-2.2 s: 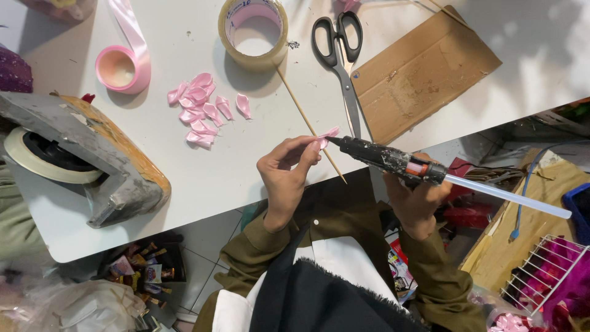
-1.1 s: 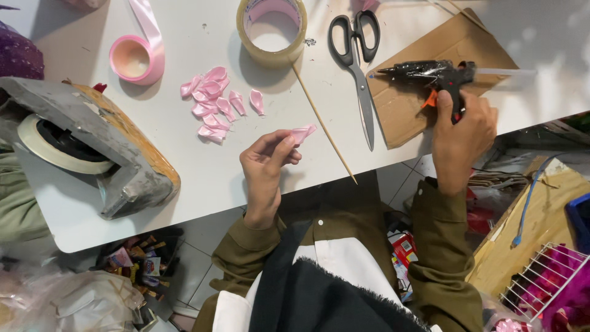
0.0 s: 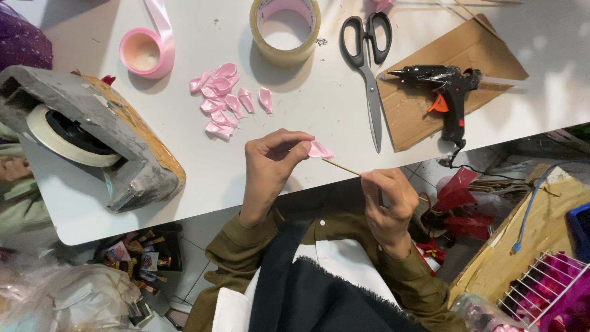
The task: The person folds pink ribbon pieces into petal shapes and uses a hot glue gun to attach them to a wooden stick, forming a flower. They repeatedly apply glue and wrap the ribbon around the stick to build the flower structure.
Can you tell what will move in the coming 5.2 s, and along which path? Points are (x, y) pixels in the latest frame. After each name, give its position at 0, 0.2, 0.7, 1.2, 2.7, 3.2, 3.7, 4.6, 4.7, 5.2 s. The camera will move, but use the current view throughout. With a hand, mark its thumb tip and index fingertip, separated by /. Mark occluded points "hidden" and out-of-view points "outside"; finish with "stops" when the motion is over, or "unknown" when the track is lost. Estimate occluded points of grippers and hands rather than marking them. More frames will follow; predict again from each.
wooden stick: (363, 176) (369, 176) (371, 180) (369, 188) (373, 181) (379, 190) (382, 190) (380, 195) (380, 195) (394, 191)
pink ribbon petal: (319, 150) (323, 154) (336, 145) (335, 157) (336, 139) (343, 148) (345, 155) (350, 165) (351, 165) (351, 156)
left hand: (315, 143)/(313, 136) (327, 147)/(326, 143) (342, 153)/(340, 134) (337, 159)/(343, 150) (333, 137)/(341, 145) (346, 148)/(346, 148) (341, 147)/(347, 149) (357, 167)/(361, 167) (359, 166)/(365, 163) (360, 161)/(362, 153)
right hand: (364, 176)/(362, 172) (362, 174)/(359, 170) (364, 174)/(364, 171) (358, 178)/(359, 179) (367, 171)/(362, 166) (347, 159)/(354, 152) (349, 160)/(348, 159) (359, 168)/(359, 164) (357, 169)/(358, 165) (358, 163)/(363, 161)

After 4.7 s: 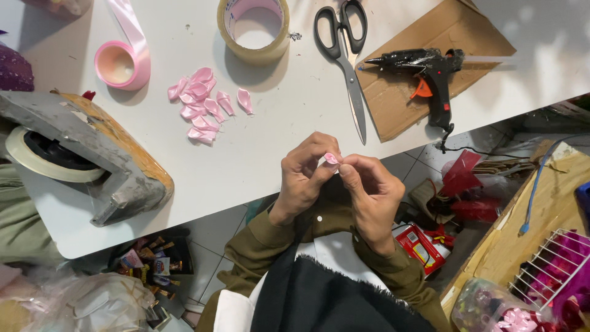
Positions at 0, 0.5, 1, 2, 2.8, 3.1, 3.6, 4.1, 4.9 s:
wooden stick: (363, 189) (374, 184) (368, 178) (378, 182) (350, 176) (347, 172) (343, 172) (344, 173) (352, 174)
pink ribbon petal: (331, 160) (329, 152) (328, 143) (355, 147) (371, 161) (371, 152) (373, 150) (388, 147) (390, 162)
left hand: (338, 161)/(344, 157) (338, 156)/(339, 147) (331, 141)/(338, 146) (357, 149)/(358, 151) (362, 163)/(365, 166) (362, 154)/(365, 161) (365, 152)/(374, 155) (382, 159)/(388, 155) (381, 171)/(381, 164)
right hand: (337, 164)/(339, 160) (336, 158)/(342, 156) (339, 152)/(354, 144) (364, 159)/(361, 153) (376, 158)/(372, 167) (376, 152)/(367, 156) (367, 152)/(368, 152) (388, 143)/(398, 148) (385, 160)/(383, 162)

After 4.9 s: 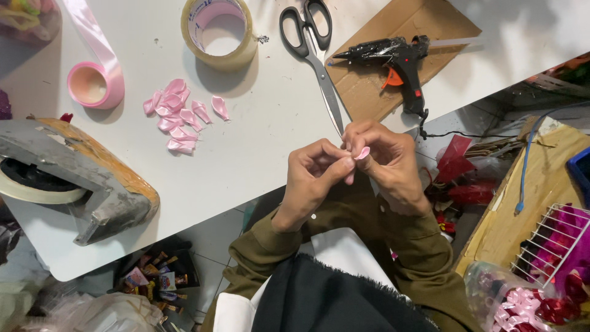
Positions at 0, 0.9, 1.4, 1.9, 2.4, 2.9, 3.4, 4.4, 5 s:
wooden stick: (327, 169) (341, 175) (326, 167) (324, 171) (325, 185) (314, 177) (317, 184) (302, 175) (306, 112)
pink ribbon petal: (362, 153) (374, 161) (345, 143) (344, 144) (344, 151) (322, 132) (331, 144) (316, 120) (285, 64)
left hand: (354, 162)/(355, 156) (364, 168)/(364, 163) (337, 150)/(344, 140) (336, 149)/(345, 145) (339, 160)/(345, 155) (321, 139)/(331, 137) (326, 147)/(335, 149) (306, 146)/(315, 139) (211, 134)/(207, 124)
right hand: (356, 151)/(356, 153) (367, 156)/(359, 166) (370, 147)/(340, 128) (349, 146)/(342, 133) (337, 152)/(330, 153) (345, 161)/(344, 151) (336, 159)/(333, 139) (306, 132)/(299, 118) (311, 135)/(309, 123)

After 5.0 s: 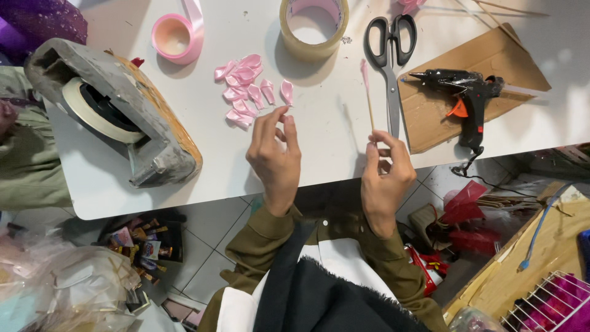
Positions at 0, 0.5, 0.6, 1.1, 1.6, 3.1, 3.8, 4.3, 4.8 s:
black hot glue gun: (466, 92) (466, 92) (466, 92) (466, 92) (467, 92) (499, 115) (479, 120) (482, 123) (466, 155)
wooden stick: (372, 120) (352, 113) stops
pink ribbon petal: (364, 69) (343, 52) stops
pink ribbon petal: (287, 91) (301, 91) (304, 89) (317, 96) (329, 101) (380, 127) (409, 154) (412, 152) (382, 125)
left hand: (285, 115)/(284, 106) (294, 101)/(292, 97) (296, 99)/(294, 96) (305, 108)/(309, 108) (307, 93)/(331, 79) (372, 126)/(375, 125) (413, 165)/(411, 151) (407, 161)/(407, 153) (384, 134)/(379, 129)
right hand: (373, 142)/(375, 130) (348, 137)/(358, 126) (349, 141)/(360, 127) (423, 142)/(434, 131) (459, 126)/(484, 115) (457, 157)/(461, 149) (410, 145)/(441, 147) (410, 148)/(441, 153) (412, 150)/(445, 157)

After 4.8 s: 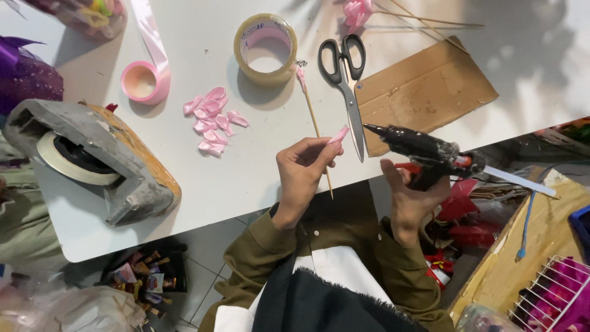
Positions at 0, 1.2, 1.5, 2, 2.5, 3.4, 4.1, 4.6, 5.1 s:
black hot glue gun: (427, 154) (406, 174) (407, 170) (433, 130) (427, 104) stops
wooden stick: (317, 133) (317, 133) (317, 133) (317, 133) (317, 133) (376, 194) (365, 193) (359, 196) (356, 196)
pink ribbon petal: (301, 75) (301, 75) (301, 75) (301, 75) (301, 75) (341, 168) (331, 162) (337, 160) (336, 160)
pink ribbon petal: (338, 136) (339, 134) (338, 134) (321, 132) (273, 135) (302, 148) (313, 161) (322, 159) (322, 157)
left hand: (341, 145)/(337, 141) (335, 140)/(336, 139) (335, 141)/(337, 138) (321, 140)/(320, 136) (270, 139)/(272, 138) (299, 147)/(301, 143) (310, 156)/(321, 153) (332, 174)/(325, 153) (334, 171)/(331, 161)
right hand: (377, 155)/(409, 158) (398, 176)/(410, 186) (397, 175)/(408, 187) (405, 140)/(458, 138) (393, 120)/(397, 115) (367, 181)/(360, 182) (355, 175)/(349, 178) (352, 178)/(346, 181) (352, 180)/(346, 182)

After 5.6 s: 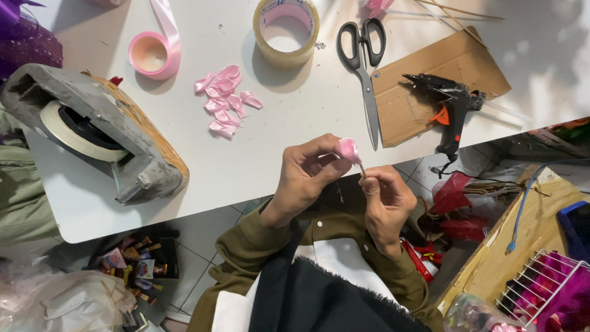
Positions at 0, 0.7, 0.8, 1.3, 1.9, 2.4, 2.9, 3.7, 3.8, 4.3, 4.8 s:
wooden stick: (372, 189) (371, 190) (371, 189) (373, 192) (370, 193) (369, 194) (367, 203) (364, 201) (368, 201) (370, 204) (372, 215)
pink ribbon petal: (354, 153) (351, 159) (352, 159) (352, 163) (355, 171) (365, 176) (369, 196) (370, 189) (375, 190) (393, 214) (393, 229)
pink ribbon petal: (347, 148) (345, 152) (344, 153) (345, 156) (347, 166) (360, 173) (366, 194) (366, 188) (371, 188) (386, 211) (385, 225)
left hand: (352, 161)/(354, 156) (356, 168)/(353, 154) (357, 167)/(355, 154) (357, 169)/(360, 158) (362, 180)/(365, 174) (370, 182)/(366, 173) (367, 195)/(368, 189) (364, 189)/(374, 190) (365, 186)/(373, 187) (381, 208)/(388, 207) (379, 221)/(380, 221)
right hand: (368, 174)/(364, 174) (366, 175)/(362, 176) (366, 175)/(362, 175) (364, 174)/(362, 175) (362, 174)/(358, 182) (358, 177)/(356, 181) (359, 192)/(359, 193) (352, 192)/(355, 200) (353, 191)/(354, 202) (396, 204)/(385, 201) (390, 220)/(387, 223)

